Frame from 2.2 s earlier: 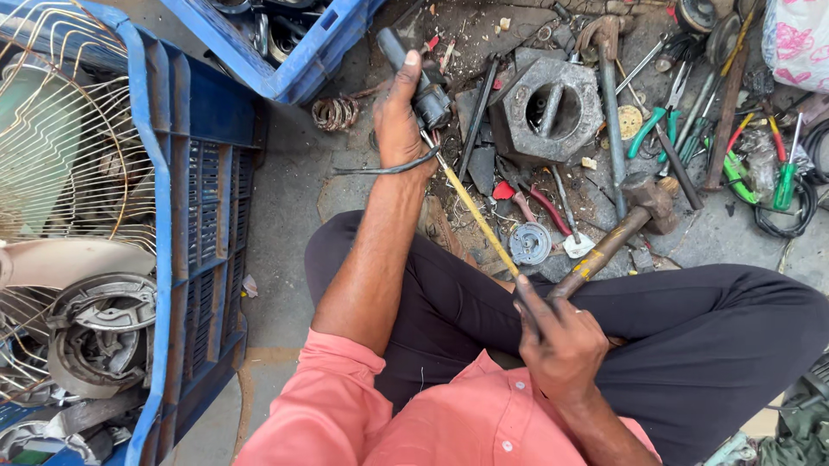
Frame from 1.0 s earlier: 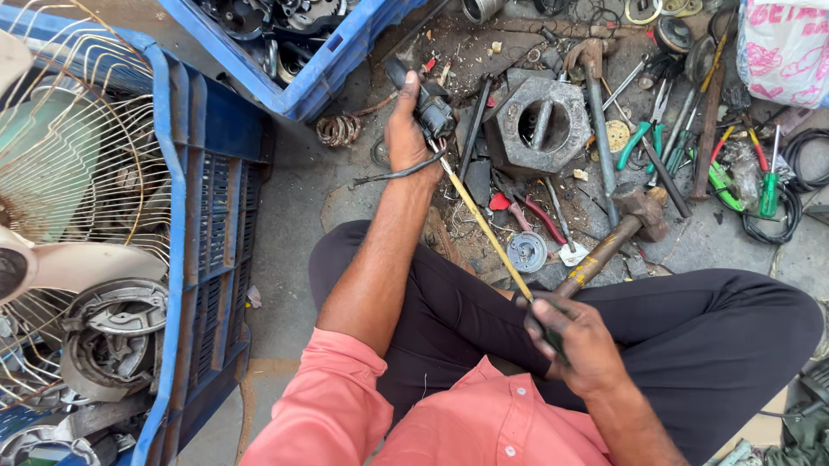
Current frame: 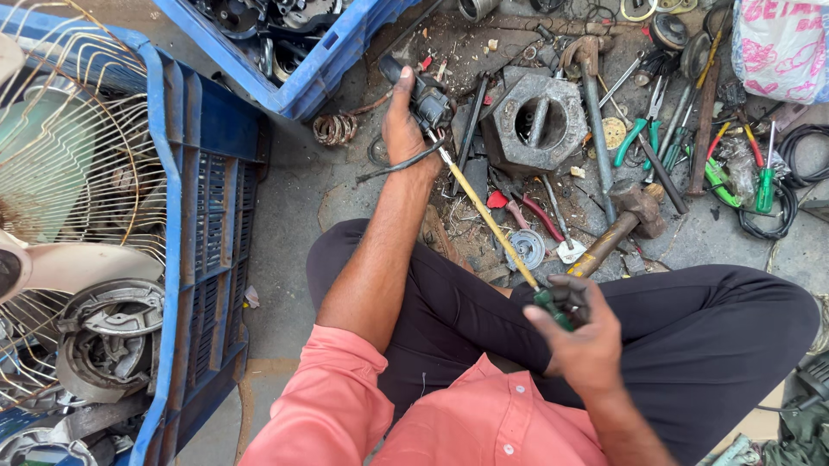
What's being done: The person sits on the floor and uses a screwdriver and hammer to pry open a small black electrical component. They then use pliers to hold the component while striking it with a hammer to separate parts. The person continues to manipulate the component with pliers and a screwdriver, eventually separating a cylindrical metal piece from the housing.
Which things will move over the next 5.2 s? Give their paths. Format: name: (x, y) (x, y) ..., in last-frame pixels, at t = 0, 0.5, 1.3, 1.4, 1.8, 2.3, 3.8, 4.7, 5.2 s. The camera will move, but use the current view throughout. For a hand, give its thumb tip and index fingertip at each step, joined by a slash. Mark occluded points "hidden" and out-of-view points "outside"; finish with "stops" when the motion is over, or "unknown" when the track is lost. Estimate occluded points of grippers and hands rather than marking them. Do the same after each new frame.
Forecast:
black electrical component housing: (418, 93) (426, 89) (429, 86) (432, 82) (434, 77) (430, 70) (463, 71) (485, 84) (497, 92)
long yellow screwdriver with green handle: (505, 243) (514, 234) (511, 235) (511, 235) (511, 227) (522, 213) (600, 199) (557, 170) (573, 142)
cylindrical metal piece with black cable: (438, 137) (443, 135) (445, 135) (447, 133) (454, 129) (461, 124) (503, 117) (529, 123) (541, 126)
left hand: (405, 72)/(423, 81) (412, 72)/(431, 79) (412, 74)/(429, 65) (414, 75)/(431, 66) (436, 79)/(432, 63) (450, 85)/(424, 58) (479, 96)/(425, 59) (504, 106)/(467, 64) (519, 124)/(478, 66)
right hand: (539, 303)/(550, 282) (547, 300)/(554, 282) (547, 302)/(553, 279) (551, 292)/(533, 284) (533, 280)/(537, 262) (536, 242)/(547, 232) (578, 193)/(596, 179) (538, 153)/(548, 134) (534, 135)/(536, 136)

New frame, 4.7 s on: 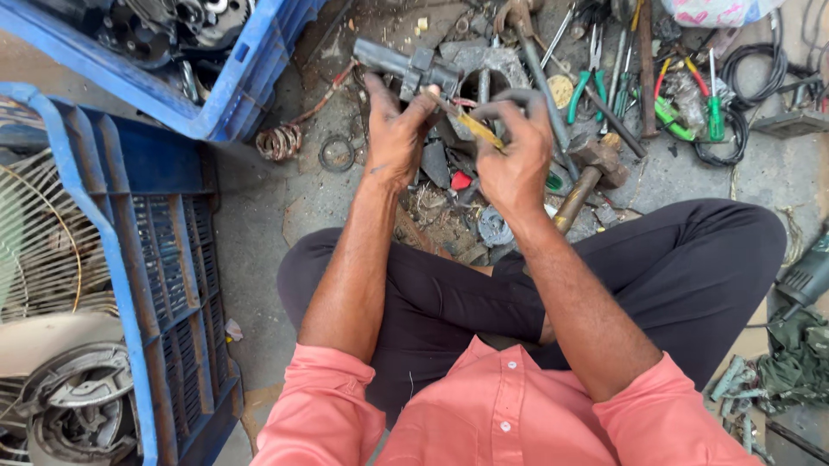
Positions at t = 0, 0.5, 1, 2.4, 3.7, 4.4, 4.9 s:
black electrical component housing: (408, 70) (422, 76) (420, 78) (378, 75) (402, 82) (416, 87) (427, 92)
long yellow screwdriver with green handle: (496, 142) (506, 111) (518, 111) (641, 138) (532, 135) (530, 117) (500, 141)
cylindrical metal piece with black cable: (460, 101) (472, 102) (472, 103) (448, 96) (464, 111) (478, 124) (475, 128)
left hand: (430, 89)/(386, 53) (449, 104)/(399, 54) (461, 104)/(400, 56) (414, 87)/(346, 59) (434, 95)/(408, 61) (445, 107)/(422, 72) (458, 119)/(436, 75)
right hand: (475, 129)/(479, 108) (466, 112)/(470, 113) (472, 115)/(473, 116) (590, 137)/(592, 131) (489, 134)/(476, 141) (474, 128)/(492, 89) (492, 125)/(478, 91)

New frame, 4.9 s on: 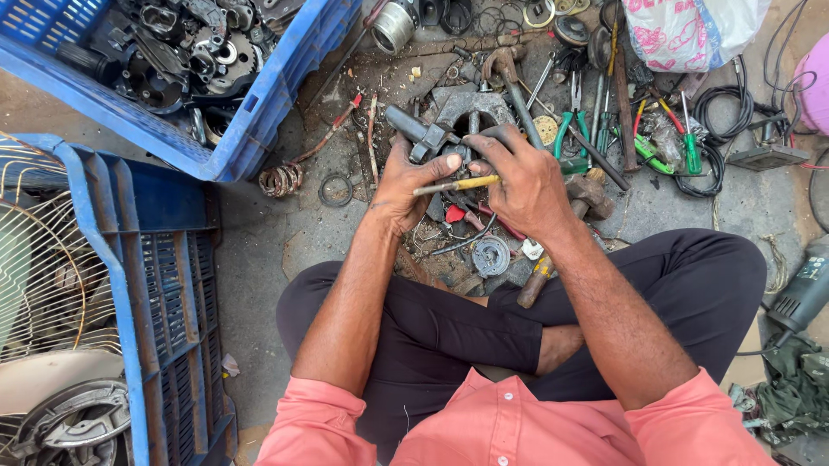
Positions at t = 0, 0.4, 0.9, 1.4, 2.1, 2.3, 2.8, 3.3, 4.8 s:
black electrical component housing: (424, 137) (422, 136) (418, 137) (393, 132) (406, 129) (414, 130) (408, 131) (412, 128) (413, 136)
long yellow screwdriver with green handle: (492, 180) (496, 187) (514, 174) (551, 171) (547, 183) (529, 188) (620, 146) (765, 118) (501, 212)
cylindrical metal piece with black cable: (469, 168) (464, 170) (466, 174) (452, 153) (458, 153) (470, 161) (565, 138) (617, 140) (617, 140)
left hand: (453, 161)/(432, 122) (446, 155)/(433, 129) (447, 160)/(427, 121) (431, 145)/(411, 120) (434, 154)/(417, 112) (441, 156)/(425, 110) (444, 155)/(420, 119) (443, 150)/(419, 117) (384, 113)/(435, 113)
right hand: (484, 166)/(470, 136) (482, 159)/(476, 143) (471, 179)/(482, 152) (494, 171)/(502, 153) (512, 174)/(502, 171) (484, 184)/(474, 179) (569, 142)/(565, 138) (725, 93)/(736, 88) (499, 267)/(493, 236)

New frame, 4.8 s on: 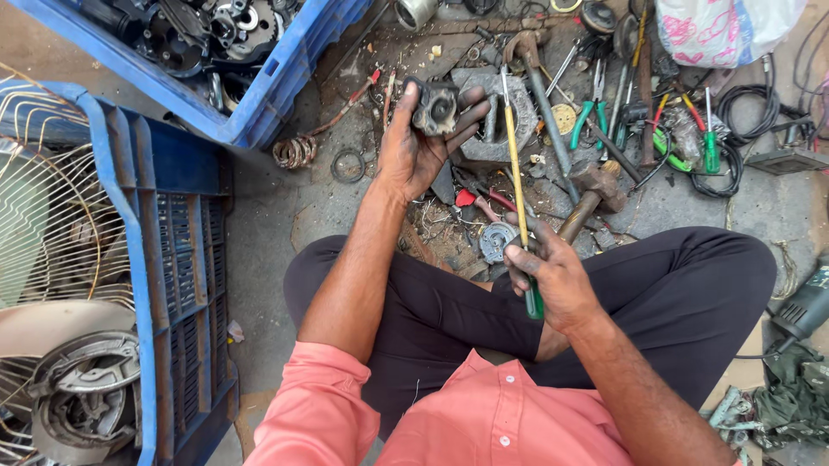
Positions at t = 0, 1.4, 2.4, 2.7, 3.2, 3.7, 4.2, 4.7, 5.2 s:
black electrical component housing: (435, 110) (460, 134) (465, 142) (460, 142) (466, 143) (464, 143) (468, 136) stops
long yellow screwdriver with green handle: (519, 194) (598, 169) (628, 139) stops
red-handled pliers: (487, 199) (487, 199) (487, 199) (487, 199) (483, 202) (526, 224) (488, 225) (478, 221) (460, 209)
left hand: (407, 84)/(459, 88) (461, 155)/(448, 122) (459, 146)/(440, 142) (455, 142)/(439, 142) (449, 139)/(448, 145) (443, 135)/(447, 137) stops
right hand: (511, 251)/(507, 220) (573, 215)/(580, 196) (514, 216)/(518, 201) (513, 204)/(516, 203) (498, 223)/(507, 200) (527, 248)/(512, 205) (486, 256)/(473, 219) (479, 250)/(467, 214) (454, 236)/(448, 200)

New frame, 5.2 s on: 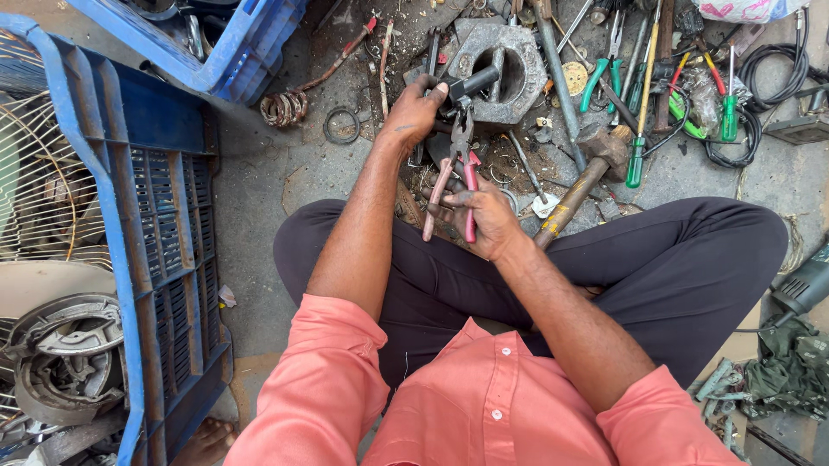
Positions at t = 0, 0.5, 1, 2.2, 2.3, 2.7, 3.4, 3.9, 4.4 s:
black electrical component housing: (466, 87) (470, 92) (466, 93) (465, 88) (460, 83) (436, 89) (423, 93) (492, 50) (487, 51)
red-handled pliers: (457, 168) (460, 175) (467, 176) (411, 160) (405, 147) (379, 133) (383, 123) (411, 113) (422, 113)
left hand: (445, 86)/(443, 85) (454, 94)/(447, 89) (454, 92)/(444, 85) (440, 96)/(426, 90) (422, 96)/(402, 90) (375, 165)/(356, 124) (388, 143)/(362, 141) (412, 131)/(405, 136) (414, 150)/(409, 138)
right hand: (451, 199)/(445, 160) (454, 209)/(446, 173) (465, 213)/(459, 190) (405, 145)/(397, 145) (400, 142)/(389, 143) (386, 101)/(375, 117) (443, 103)/(441, 80) (498, 70)/(496, 38) (497, 68)/(493, 42)

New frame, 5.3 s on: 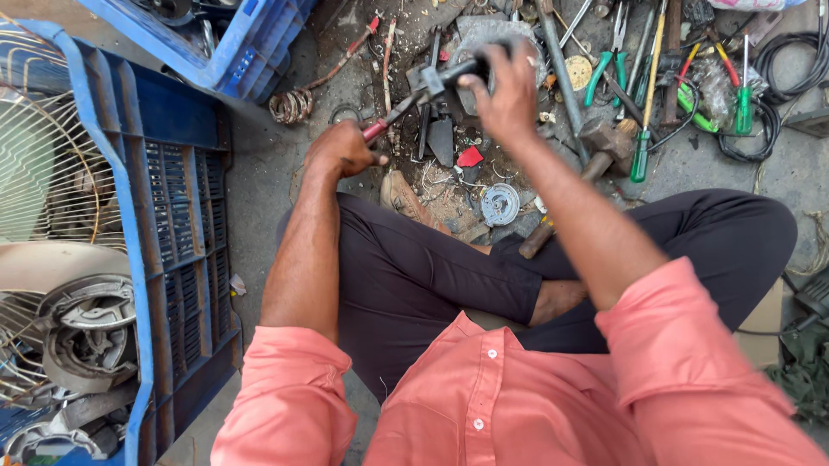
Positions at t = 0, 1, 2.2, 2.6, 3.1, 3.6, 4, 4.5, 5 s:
black electrical component housing: (444, 79) outside (454, 97) (453, 96) (455, 99) (451, 108) (450, 103) (449, 98) (454, 94)
red-handled pliers: (382, 124) (362, 85) (391, 136) (390, 135) (390, 135) (386, 145) (384, 138) (382, 133) (389, 129)
sledge hammer with yellow wooden handle: (592, 171) (592, 171) (582, 182) (579, 124) (538, 117) (527, 108) (563, 85) (604, 45) (570, 54)
dark steel chisel: (427, 104) (478, 3) outside stops
left hand: (387, 165)/(361, 152) (386, 124)/(359, 127) (368, 170)/(369, 161) (366, 171)/(366, 161) (370, 167)/(370, 153) (372, 161)/(364, 149) (361, 170)/(360, 156) (358, 165)/(357, 153) (370, 165)/(368, 151)
right hand: (464, 87)/(473, 68) (421, 51)/(430, 42) (573, 163)/(571, 167) (549, 150)/(575, 126) (528, 115)/(546, 114) (534, 117)/(544, 110) (539, 101)/(545, 107) (582, 74)/(571, 63) (563, 93)/(566, 96)

